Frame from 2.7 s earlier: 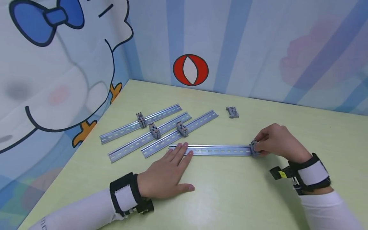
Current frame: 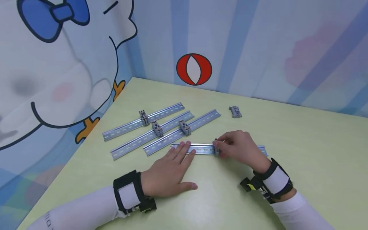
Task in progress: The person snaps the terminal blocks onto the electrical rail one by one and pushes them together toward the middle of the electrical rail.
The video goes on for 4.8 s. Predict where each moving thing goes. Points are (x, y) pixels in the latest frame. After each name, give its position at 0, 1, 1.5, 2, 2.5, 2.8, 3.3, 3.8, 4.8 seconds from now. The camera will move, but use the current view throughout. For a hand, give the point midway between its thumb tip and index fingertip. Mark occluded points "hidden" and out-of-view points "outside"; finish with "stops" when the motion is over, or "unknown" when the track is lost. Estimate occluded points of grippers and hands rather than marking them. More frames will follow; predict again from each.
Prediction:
gray terminal block: (235, 111) (235, 111) (235, 111) (237, 111) (236, 110) (237, 110) (243, 121) (257, 137) (266, 152)
right hand: (212, 141) (238, 107) (231, 115) (234, 112) (233, 110) (231, 109) (236, 118) (249, 134) (260, 148)

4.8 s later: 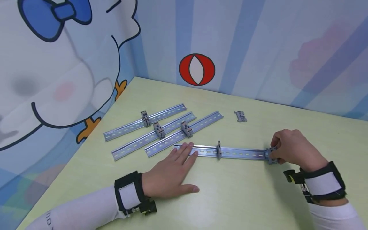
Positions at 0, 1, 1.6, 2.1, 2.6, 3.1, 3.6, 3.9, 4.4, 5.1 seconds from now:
gray terminal block: (270, 155) (268, 154) (268, 154) (269, 154) (262, 153) (254, 153) (247, 152) (243, 151) (235, 150) (224, 150)
right hand: (263, 151) (261, 149) (259, 146) (261, 147) (255, 147) (249, 147) (243, 146) (239, 146) (230, 145) (220, 144)

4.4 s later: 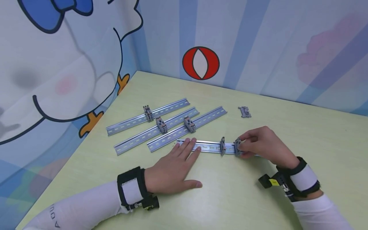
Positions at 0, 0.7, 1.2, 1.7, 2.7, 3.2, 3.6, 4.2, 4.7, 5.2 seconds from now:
gray terminal block: (238, 147) (227, 146) stops
gray terminal block: (245, 112) (245, 112) (245, 112) (245, 112) (245, 112) (244, 111) (243, 111) (242, 112) (250, 120) (260, 132)
right hand: (233, 141) (223, 141) (222, 141) (224, 137) (240, 113) (239, 113) (239, 112) (237, 112) (244, 118) (251, 127)

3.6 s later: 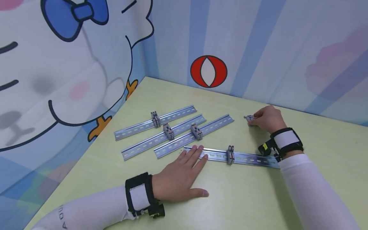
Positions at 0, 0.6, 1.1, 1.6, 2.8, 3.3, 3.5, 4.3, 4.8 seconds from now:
gray terminal block: (250, 119) (249, 120) (258, 129) (268, 141) (284, 163) (283, 162) stops
right hand: (246, 119) (244, 120) (251, 126) (259, 136) (277, 157) (274, 156) (274, 156) (271, 154) (276, 153)

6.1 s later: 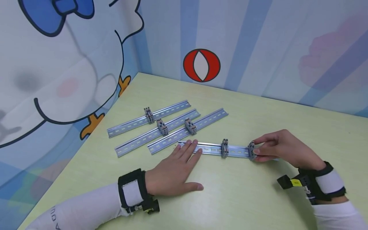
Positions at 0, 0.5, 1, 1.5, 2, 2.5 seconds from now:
gray terminal block: (252, 151) (246, 150) (239, 149) (229, 149) (229, 148) hidden
right hand: (249, 145) (242, 145) (236, 144) (227, 144) (226, 143) unknown

